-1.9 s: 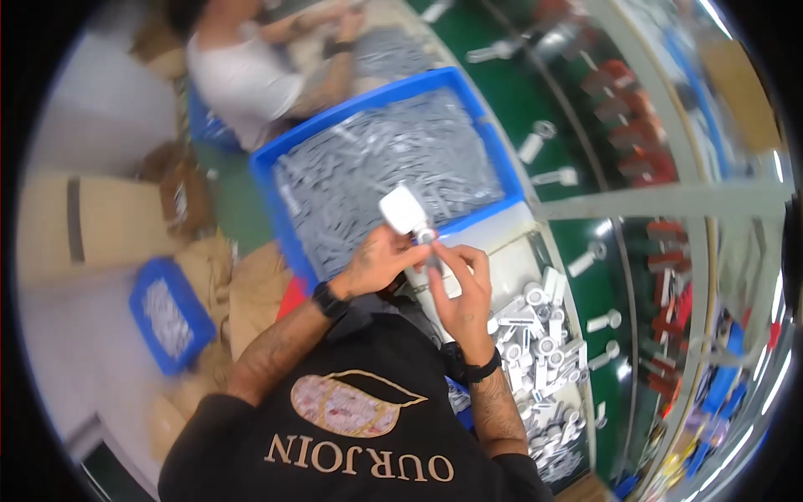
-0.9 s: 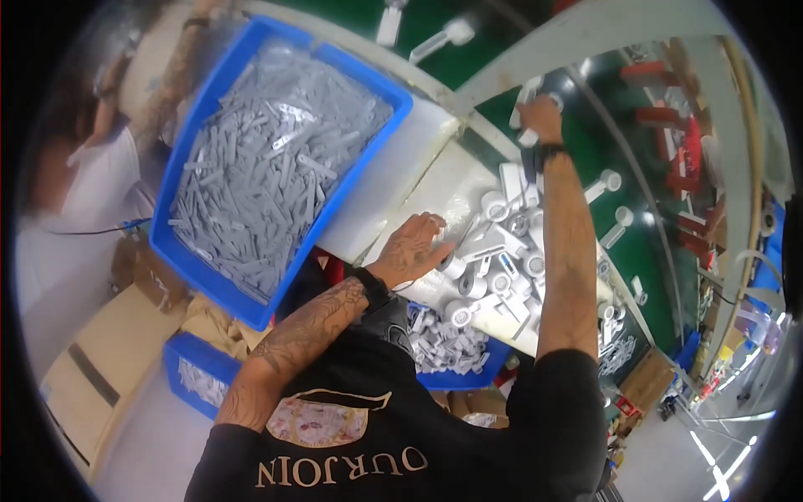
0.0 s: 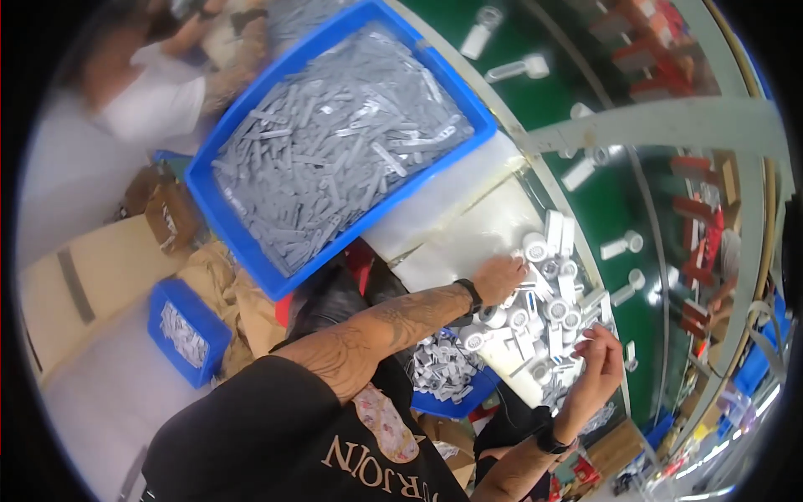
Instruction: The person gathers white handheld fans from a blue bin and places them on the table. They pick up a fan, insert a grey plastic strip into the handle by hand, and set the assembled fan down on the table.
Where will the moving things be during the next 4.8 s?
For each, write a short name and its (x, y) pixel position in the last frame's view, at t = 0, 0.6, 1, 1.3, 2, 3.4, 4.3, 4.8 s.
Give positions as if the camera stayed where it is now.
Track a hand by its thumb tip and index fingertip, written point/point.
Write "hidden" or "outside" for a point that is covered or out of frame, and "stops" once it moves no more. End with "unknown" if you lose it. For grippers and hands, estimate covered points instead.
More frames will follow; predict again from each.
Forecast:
white handheld fan: (522, 270) (283, 267) (235, 226) (258, 281) (326, 352) (227, 296) (186, 257) (213, 274)
grey plastic strip: hidden hidden (383, 184) (374, 257) (408, 275) (326, 278) hidden hidden
left hand: (512, 291)/(517, 269) (292, 271)/(308, 257) (295, 219)/(317, 204) (323, 240)/(343, 205) (384, 291)/(397, 242) (333, 274)/(334, 238) (237, 247)/(258, 231) (316, 256)/(307, 214)
right hand: (597, 336)/(592, 325) (401, 160)/(402, 159) (396, 203)/(386, 186) (378, 277)/(382, 253) (417, 291)/(418, 276) (326, 270)/(316, 236) (299, 155)/(294, 151) (337, 268)/(324, 244)

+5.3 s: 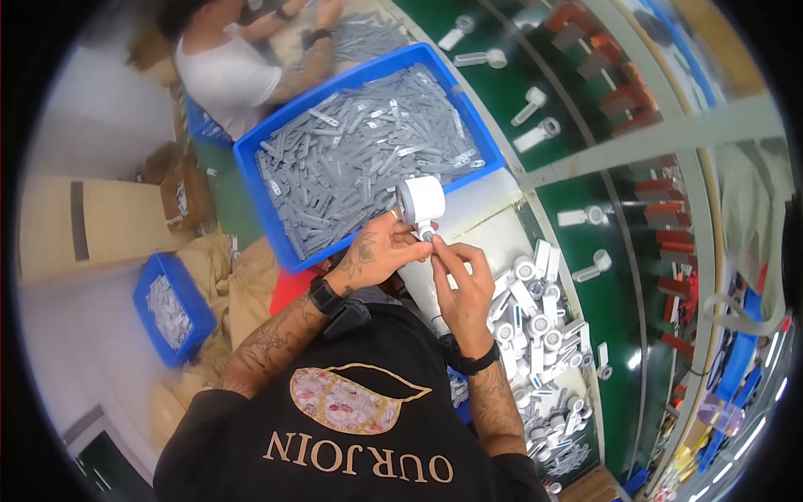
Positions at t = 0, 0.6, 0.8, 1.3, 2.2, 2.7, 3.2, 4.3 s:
white handheld fan: (424, 221) (551, 282) (568, 258) (593, 249) (567, 229) stops
white handheld fan: hidden hidden hidden hidden (343, 220) (350, 207) (366, 214) (377, 219)
grey plastic strip: hidden hidden hidden hidden hidden (376, 216) (393, 240) (398, 238)
left hand: (429, 248)/(429, 217) (489, 293)/(497, 271) (527, 275)/(522, 262) (502, 297)/(505, 276) (328, 224)/(346, 223) (333, 202)/(362, 195) (365, 209)/(379, 193) (385, 227)/(396, 196)
right hand: (440, 262)/(438, 241) (488, 286)/(489, 268) (520, 283)/(536, 264) (578, 238)/(590, 238) (428, 148)/(429, 144) (381, 234)/(384, 204) (403, 254)/(406, 241) (408, 254)/(403, 227)

